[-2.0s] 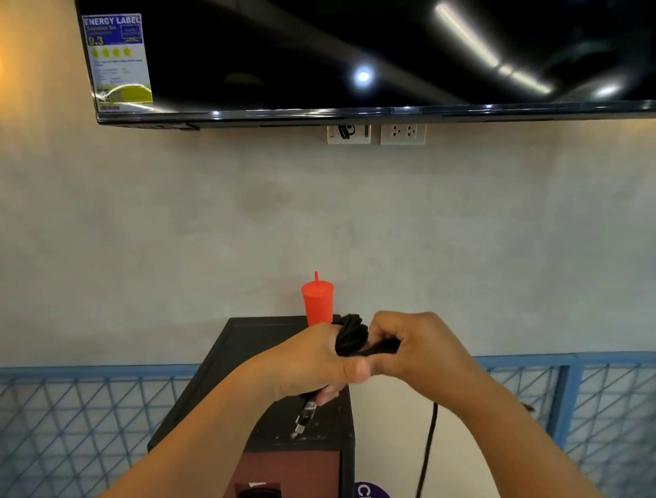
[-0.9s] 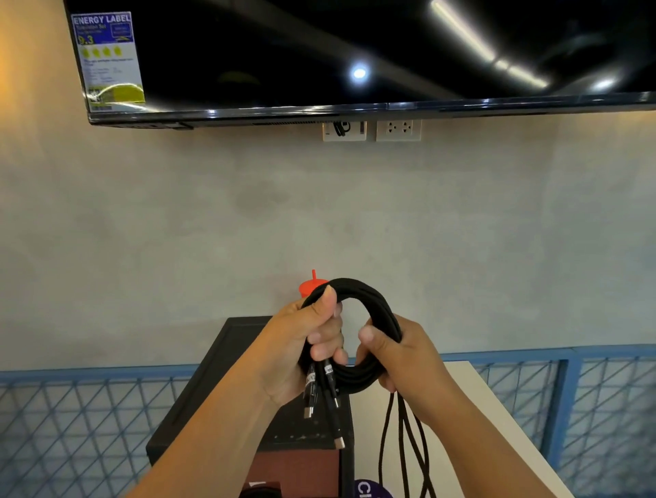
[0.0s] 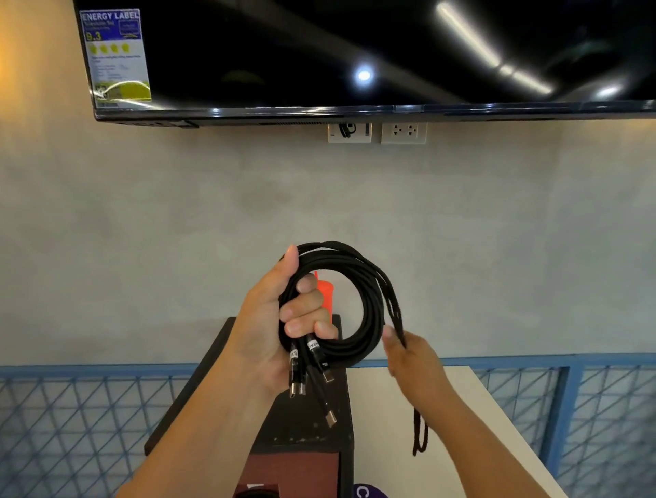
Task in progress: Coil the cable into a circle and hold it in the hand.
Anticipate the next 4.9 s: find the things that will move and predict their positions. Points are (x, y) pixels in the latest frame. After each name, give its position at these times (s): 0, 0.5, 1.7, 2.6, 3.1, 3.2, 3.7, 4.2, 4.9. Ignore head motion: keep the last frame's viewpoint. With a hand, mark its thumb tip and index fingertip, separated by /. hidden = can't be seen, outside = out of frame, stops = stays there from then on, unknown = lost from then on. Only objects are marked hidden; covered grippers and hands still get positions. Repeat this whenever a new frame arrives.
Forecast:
black USB cable: (336, 306) (309, 293) (392, 392) (379, 373) (289, 322) (282, 324) (280, 309) (346, 346) (325, 303)
left hand: (296, 242)/(302, 290) (325, 270)/(320, 278) (413, 415)/(417, 402) (380, 350)/(375, 354) (248, 272)/(259, 290) (243, 270)/(266, 290) (279, 267)/(270, 298) (369, 302)/(357, 329) (325, 250)/(308, 284)
right hand: (382, 320)/(389, 356) (344, 411)/(336, 382) (355, 271)/(370, 280) (378, 281)/(391, 296) (375, 394)/(431, 420) (377, 399)/(431, 422) (492, 320)/(502, 359) (348, 362)/(355, 297) (348, 417)/(350, 419)

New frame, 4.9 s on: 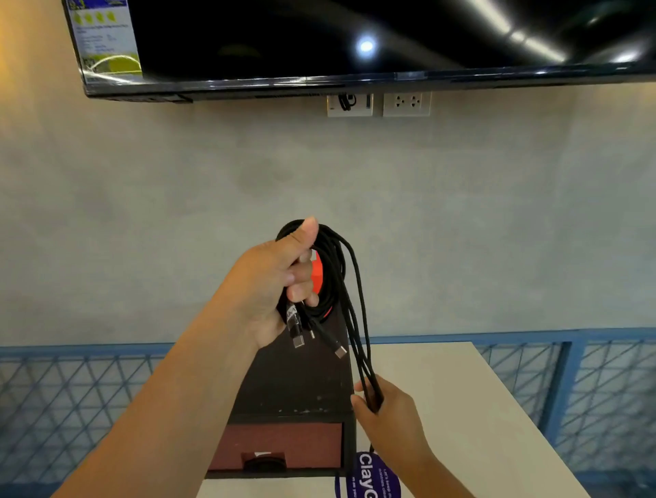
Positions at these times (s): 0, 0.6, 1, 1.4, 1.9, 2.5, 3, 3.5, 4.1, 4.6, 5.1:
black USB cable: (324, 277) (288, 270) (290, 271) (276, 266) (269, 269) (274, 268) (326, 291) (337, 308) (306, 282) (346, 327) (361, 330)
left hand: (321, 220)/(304, 256) (272, 209)/(267, 250) (271, 210)/(272, 248) (251, 204)/(252, 241) (237, 208)/(237, 246) (242, 206)/(247, 244) (317, 232)/(311, 271) (333, 282)/(345, 287) (355, 300)/(344, 269) (376, 357)/(381, 360) (362, 320)/(329, 337)
right hand: (349, 389)/(351, 391) (388, 385)/(386, 378) (417, 384)/(410, 385) (427, 382)/(424, 385) (432, 384)/(433, 390) (444, 439)/(447, 453) (340, 318)/(352, 272) (374, 268)/(362, 281) (303, 358)/(302, 360) (384, 296)/(382, 302) (381, 291)/(370, 251)

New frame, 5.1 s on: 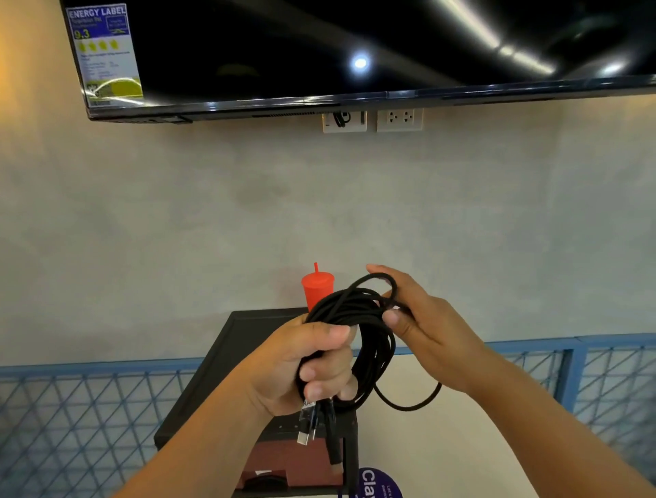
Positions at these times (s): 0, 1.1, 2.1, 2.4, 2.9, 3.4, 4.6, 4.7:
black USB cable: (357, 344) (388, 353) (341, 328) (312, 312) (331, 331) (356, 371) outside outside
left hand: (358, 335)/(326, 352) (381, 319)/(367, 339) (339, 307)/(333, 328) (305, 281)/(299, 303) (329, 303)/(302, 335) (370, 363)/(353, 377) (372, 469)/(373, 459) (381, 497)/(381, 490)
right hand: (376, 305)/(364, 266) (415, 238)/(402, 283) (354, 369)/(340, 336) (380, 347)/(367, 333) (369, 395)/(336, 376) (362, 352)/(347, 284) (375, 476)/(361, 472) (386, 494)/(372, 497)

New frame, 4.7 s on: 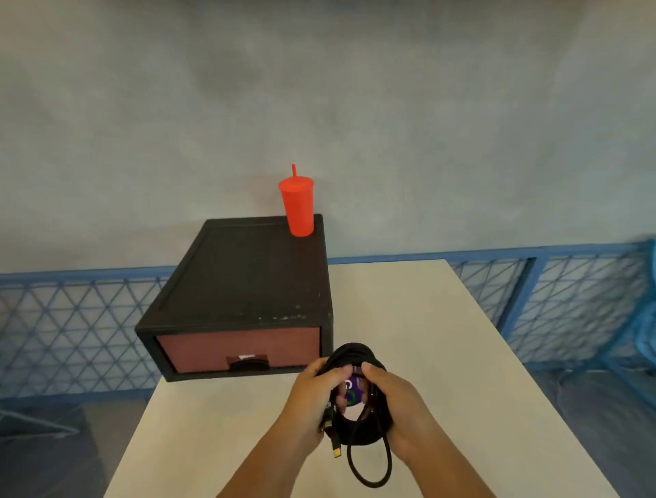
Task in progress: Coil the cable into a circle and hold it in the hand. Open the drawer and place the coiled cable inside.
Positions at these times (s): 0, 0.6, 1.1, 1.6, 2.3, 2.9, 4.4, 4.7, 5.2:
black USB cable: (356, 396) (387, 447) (386, 449) (382, 448) (376, 457) (376, 457) (376, 457) (376, 457) (377, 441)
reddish-brown plastic drawer: (241, 350) (241, 350) (241, 350) (241, 350) (241, 350) (240, 359) (224, 441) (222, 416) (222, 416)
left hand: (353, 371)/(353, 366) (409, 462)/(365, 401) (412, 454)/(367, 400) (410, 458)/(376, 395) (250, 340)/(249, 354) (227, 326)/(247, 349) outside (380, 414)/(373, 414) (371, 398)/(372, 408)
right hand: (357, 368)/(345, 372) (387, 418)/(383, 428) (388, 409)/(395, 393) (374, 397)/(378, 382) (300, 329)/(308, 318) (300, 314)/(308, 307) (311, 331)/(324, 306) (348, 407)/(360, 370) (350, 480)/(368, 428)

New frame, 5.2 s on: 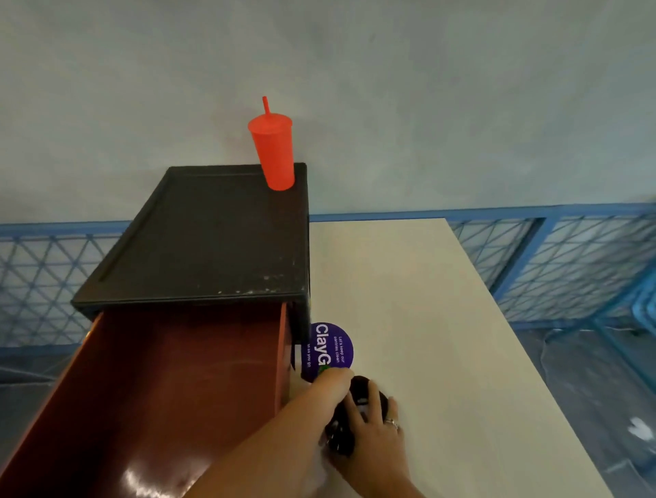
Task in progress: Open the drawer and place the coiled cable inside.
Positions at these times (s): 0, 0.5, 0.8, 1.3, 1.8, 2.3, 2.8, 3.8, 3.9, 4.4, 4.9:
black USB cable: (354, 413) (357, 384) (321, 336) (189, 358) (207, 345) (210, 339) (208, 332) (173, 334) stops
reddish-brown plastic drawer: (169, 406) (169, 406) (169, 406) (169, 406) (169, 406) (169, 406) (169, 406) (169, 406) (169, 406) (168, 433) (173, 397)
left hand: (349, 374)/(349, 384) (354, 346)/(358, 359) (304, 299)/(323, 310) (172, 330)/(193, 335) (200, 344)/(190, 325) (204, 338)/(199, 318) (206, 337)/(206, 317) (153, 403)/(147, 347) (114, 466)/(141, 369) outside/(125, 429) (138, 434)/(128, 357)
right hand: (319, 463)/(344, 403) (346, 422)/(350, 357) (302, 385)/(305, 306) (177, 405)/(166, 319) (199, 380)/(199, 317) (199, 356)/(218, 307) (224, 342)/(203, 309) (166, 397)/(189, 328) (158, 420)/(184, 346) outside/(155, 441) (178, 437)/(196, 352)

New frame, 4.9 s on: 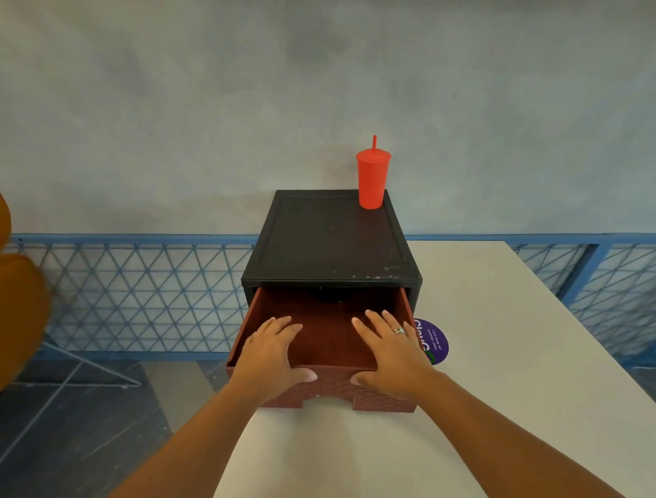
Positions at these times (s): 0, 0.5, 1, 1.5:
reddish-brown plastic drawer: (328, 351) (333, 332) (334, 311) (335, 305)
left hand: (319, 368)/(301, 314) (310, 321)/(299, 273) (309, 311)/(302, 284) (303, 332)/(304, 291)
right hand: (346, 374)/(352, 313) (351, 319)/(370, 273) (364, 284)/(372, 288) (366, 333)/(374, 292)

